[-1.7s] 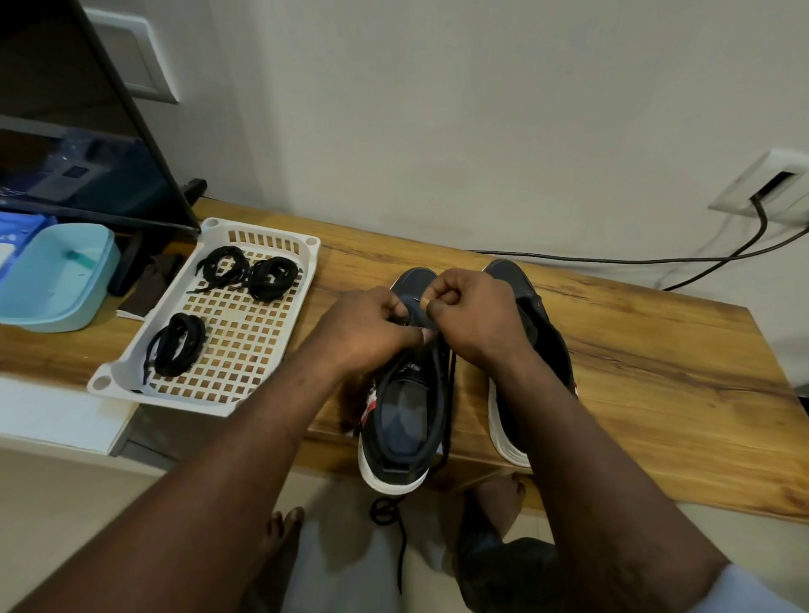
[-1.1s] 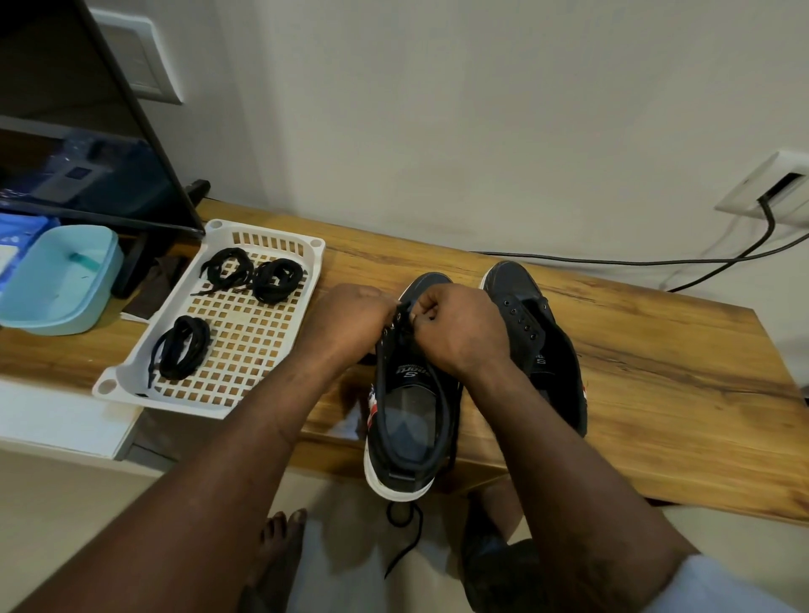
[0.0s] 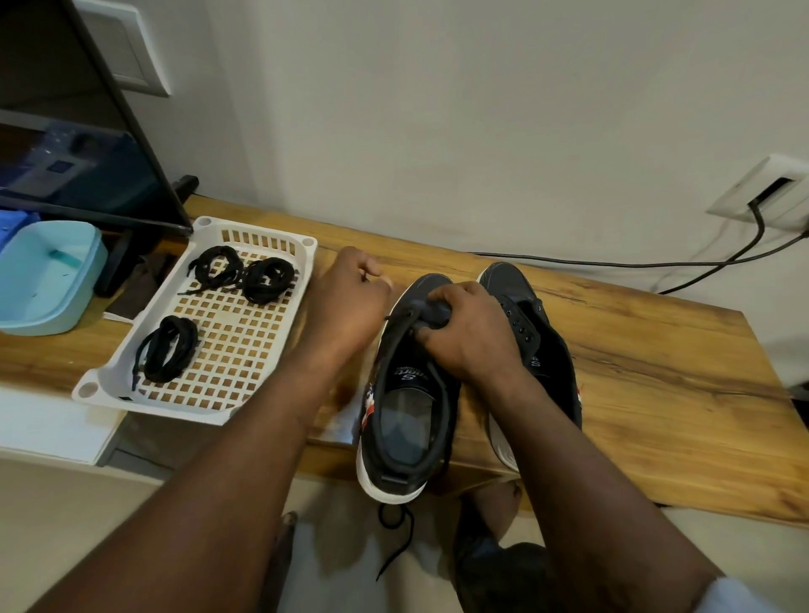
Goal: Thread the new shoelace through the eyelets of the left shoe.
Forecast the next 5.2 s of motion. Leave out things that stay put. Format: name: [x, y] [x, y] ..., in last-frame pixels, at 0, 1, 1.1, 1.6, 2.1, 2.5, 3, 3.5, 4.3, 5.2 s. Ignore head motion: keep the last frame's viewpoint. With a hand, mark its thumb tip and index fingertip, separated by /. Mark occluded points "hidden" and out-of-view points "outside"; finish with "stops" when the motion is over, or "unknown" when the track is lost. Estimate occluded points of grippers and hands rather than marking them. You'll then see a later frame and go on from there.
black shoelace: [389, 316] [394, 321] [394, 316] [393, 309] [391, 320] [397, 282] [391, 313] [377, 258] [463, 357] [448, 355]
left hand: [378, 281]/[382, 279] [395, 317]/[384, 325] [395, 307]/[389, 311] [388, 292]/[392, 298] [397, 322]/[393, 321] [388, 245]/[393, 250] [399, 315]/[392, 308] [363, 223]/[364, 225] [393, 307]/[389, 311] [381, 283]/[390, 283]
right hand: [415, 326]/[427, 298] [415, 327]/[431, 294] [413, 326]/[432, 291] [411, 333]/[433, 296] [417, 330]/[432, 298] [412, 330]/[432, 303] [413, 330]/[432, 302] [409, 329]/[431, 308] [457, 304]/[455, 313] [451, 332]/[466, 350]

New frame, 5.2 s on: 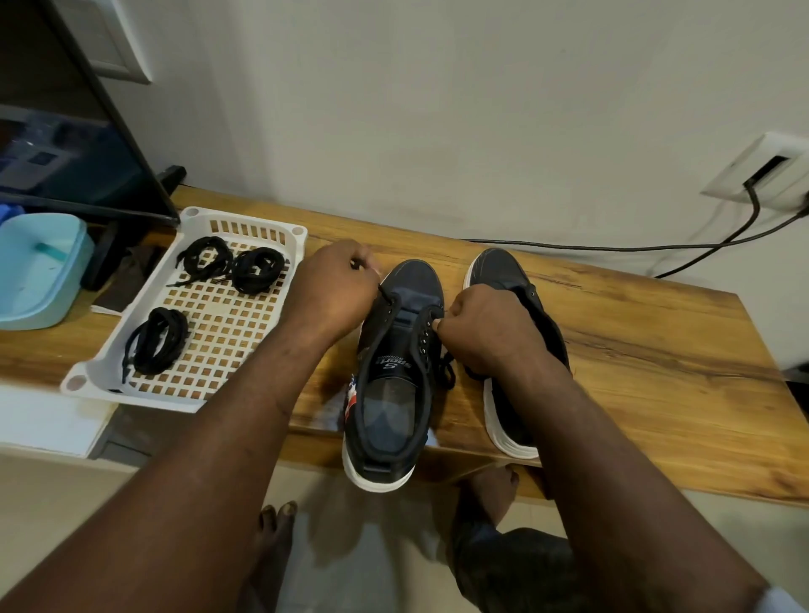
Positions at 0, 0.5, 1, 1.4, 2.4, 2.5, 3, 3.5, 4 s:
black shoelace: [440, 341] [460, 315] [469, 265] [480, 240] [458, 229] [438, 245] [422, 293] [428, 243] [451, 220]
left hand: [371, 270]/[380, 270] [387, 285]/[376, 297] [386, 249]/[384, 259] [370, 190]/[382, 189] [399, 278]/[359, 209] [404, 302]/[373, 251] [406, 323]/[383, 334] [397, 314]/[377, 333] [406, 303]/[387, 331]
right hand: [443, 319]/[457, 336] [444, 274]/[448, 300] [523, 191]/[510, 193] [548, 163]/[531, 147] [530, 231]/[507, 185] [490, 258]/[482, 212] [425, 319]/[423, 316] [465, 237]/[457, 245] [480, 219]/[482, 208]

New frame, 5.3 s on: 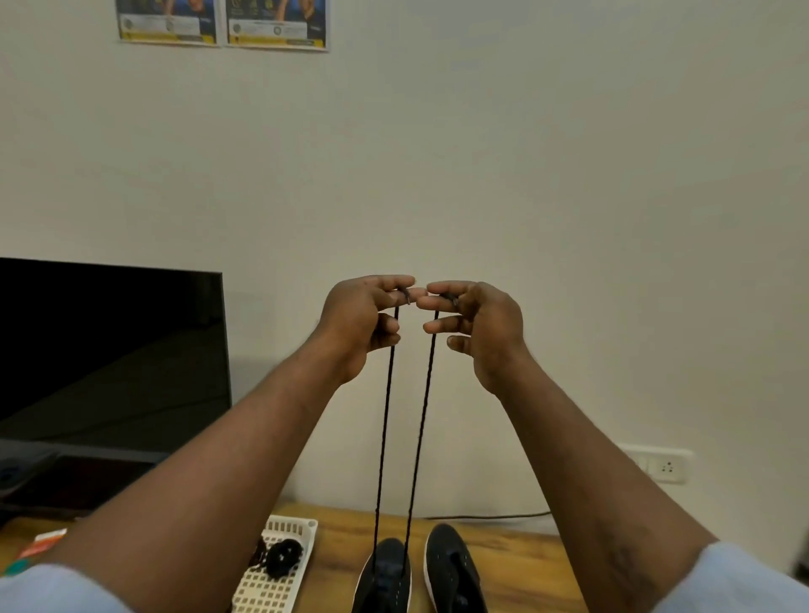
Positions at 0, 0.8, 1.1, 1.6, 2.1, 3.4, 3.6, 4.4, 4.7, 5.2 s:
black sneaker with white sole: [383, 588] [383, 588] [383, 588] [383, 588] [383, 588] [383, 588] [360, 554] [360, 557] [358, 563] [355, 562]
black shoelace: [423, 411] [426, 388] [425, 386] [424, 417] [413, 572] [369, 578] [406, 598] [391, 583] [388, 585] [374, 577]
left hand: [394, 298]/[412, 284] [414, 259]/[419, 264] [412, 257]/[418, 262] [405, 306]/[412, 313] [378, 489]/[376, 484] [317, 531]/[316, 519] [381, 559]/[376, 558] [359, 562]/[358, 574] [386, 573]/[371, 587] [353, 568]/[361, 585]
right hand: [459, 297]/[432, 294] [440, 266]/[422, 272] [439, 263]/[421, 269] [431, 312]/[414, 318] [411, 495]/[407, 491] [406, 553]/[401, 561] [404, 556]/[400, 562] [396, 572]/[392, 576] [392, 573]/[389, 577] [381, 570]/[378, 576]

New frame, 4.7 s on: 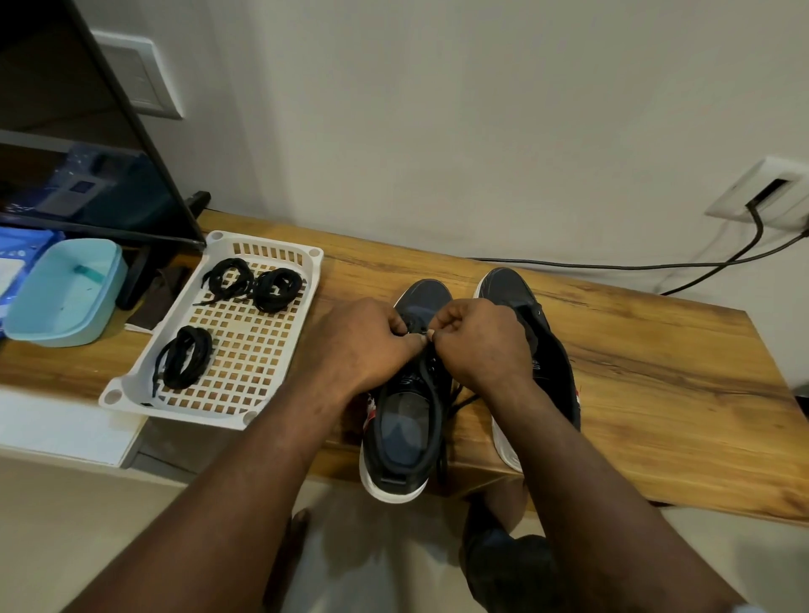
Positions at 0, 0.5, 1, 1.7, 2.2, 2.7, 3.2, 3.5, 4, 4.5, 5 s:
black sneaker with white sole: [406, 391] [400, 388] [388, 385] [392, 386] stops
black shoelace: [430, 341] [408, 330] [393, 328] [397, 321] [392, 318] [395, 314] [426, 307] [429, 312] [419, 313] [385, 313] [383, 314]
left hand: [429, 330]/[405, 342] [377, 318]/[389, 337] [389, 305]/[393, 330] [391, 328]/[387, 306] [363, 330]/[356, 305] [356, 346]/[347, 327] [371, 331]/[370, 327] [383, 326]/[390, 321] [381, 322]/[382, 315] [357, 325]/[355, 323] [356, 332]/[357, 329]
right hand: [436, 327]/[432, 332] [419, 322]/[415, 330] [407, 324]/[402, 326] [421, 332]/[427, 303] [430, 333]/[432, 316] [438, 321]/[440, 302] [459, 286]/[462, 258] [451, 294]/[450, 278] [442, 305]/[439, 296] [413, 320]/[432, 307] [417, 330]/[432, 311]

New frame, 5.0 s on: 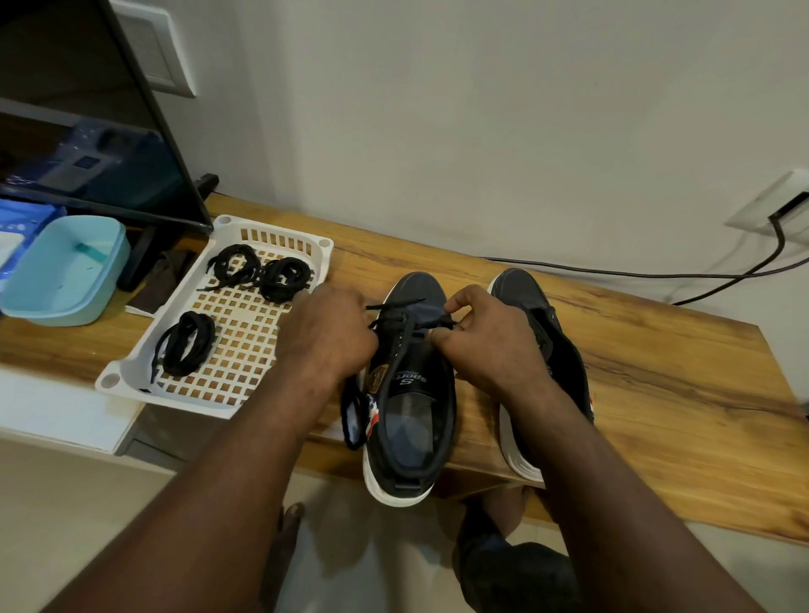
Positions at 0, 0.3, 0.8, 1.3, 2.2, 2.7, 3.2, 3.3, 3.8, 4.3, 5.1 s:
black shoelace: [394, 310] [406, 323] [400, 311] [407, 317] [406, 305] [419, 285] [426, 234] [417, 247] [456, 283] [456, 285] [439, 303]
left hand: [365, 327]/[367, 323] [392, 327]/[395, 329] [395, 328]/[380, 335] [403, 323]/[401, 319] [399, 294]/[401, 296] [416, 288]/[424, 292] [394, 232]/[408, 269] [410, 240]/[407, 288] [419, 257]/[430, 292] [415, 262]/[433, 270] [424, 281]/[423, 286]
right hand: [429, 328]/[445, 309] [432, 328]/[449, 312] [430, 328]/[450, 323] [442, 322]/[460, 325] [422, 327]/[456, 324] [414, 309]/[413, 292] [482, 288]/[493, 285] [444, 293]/[469, 245] [485, 298]/[486, 279] [482, 291]/[474, 286] [419, 339]/[444, 334]

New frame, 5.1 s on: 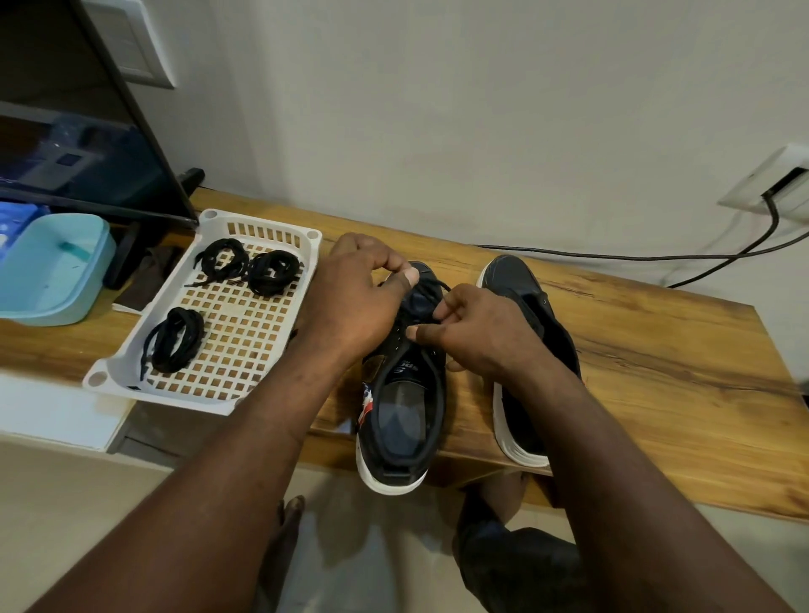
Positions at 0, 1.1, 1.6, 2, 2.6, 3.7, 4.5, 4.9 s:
black shoelace: [427, 291] [443, 297] [440, 295] [458, 317] [463, 301] [454, 297] [429, 306] [425, 305]
left hand: [411, 269]/[410, 274] [433, 315]/[439, 322] [428, 315]/[432, 323] [424, 309]/[424, 320] [422, 302]/[421, 308] [418, 284]/[425, 250] [420, 317]/[419, 293] [419, 317]/[417, 294]
right hand: [408, 328]/[434, 322] [461, 330]/[453, 334] [456, 317]/[445, 319] [500, 289]/[502, 265] [512, 275]/[512, 257] [481, 280]/[471, 275] [448, 316]/[447, 295] [444, 305]/[447, 322]

